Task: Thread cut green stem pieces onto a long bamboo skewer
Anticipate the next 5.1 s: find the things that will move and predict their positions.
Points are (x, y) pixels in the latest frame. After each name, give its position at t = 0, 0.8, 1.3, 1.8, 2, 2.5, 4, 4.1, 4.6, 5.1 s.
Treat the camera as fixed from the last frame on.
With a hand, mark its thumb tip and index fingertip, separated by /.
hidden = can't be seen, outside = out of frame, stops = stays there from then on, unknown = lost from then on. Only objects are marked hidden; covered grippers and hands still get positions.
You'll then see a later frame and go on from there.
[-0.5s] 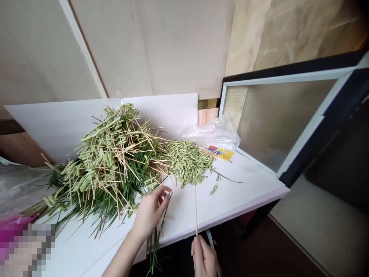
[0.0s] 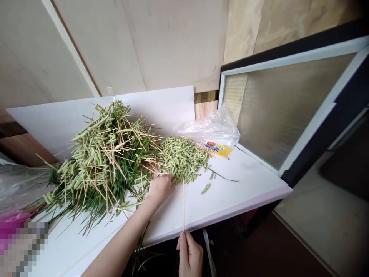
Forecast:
long bamboo skewer: (184, 208) (166, 216) (164, 218) (164, 217) (164, 218) (165, 218) (169, 217) (169, 217) (181, 212) (178, 212)
cut green stem piece: hidden (161, 183) (159, 184) (159, 186) (159, 186) (159, 186) (166, 191) (167, 190) (182, 205) (179, 199)
left hand: (172, 186)/(172, 184) (160, 182)/(161, 182) (157, 181)/(157, 183) (159, 182)/(156, 187) (158, 182)/(155, 188) (158, 183)/(155, 189) (163, 192)/(161, 194) (165, 192)/(162, 194) (183, 205)/(179, 209) (179, 199)/(176, 201)
right hand: (181, 235)/(177, 251) (169, 245)/(169, 263) (168, 246)/(169, 267) (169, 246)/(168, 268) (169, 244)/(166, 269) (169, 243)/(168, 268) (171, 242)/(168, 260) (172, 243)/(168, 261) (181, 238)/(176, 254) (179, 234)/(172, 245)

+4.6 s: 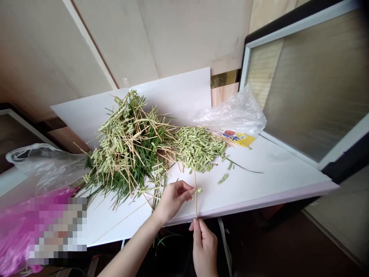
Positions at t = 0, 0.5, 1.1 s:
long bamboo skewer: (196, 198) (193, 197) (200, 187)
cut green stem piece: (198, 191) (195, 185) (204, 196)
left hand: (199, 191)/(194, 194) (194, 185)/(191, 187) (202, 193)/(198, 197)
right hand: (197, 221)/(191, 234) (195, 218)/(188, 226) (202, 220)/(194, 227)

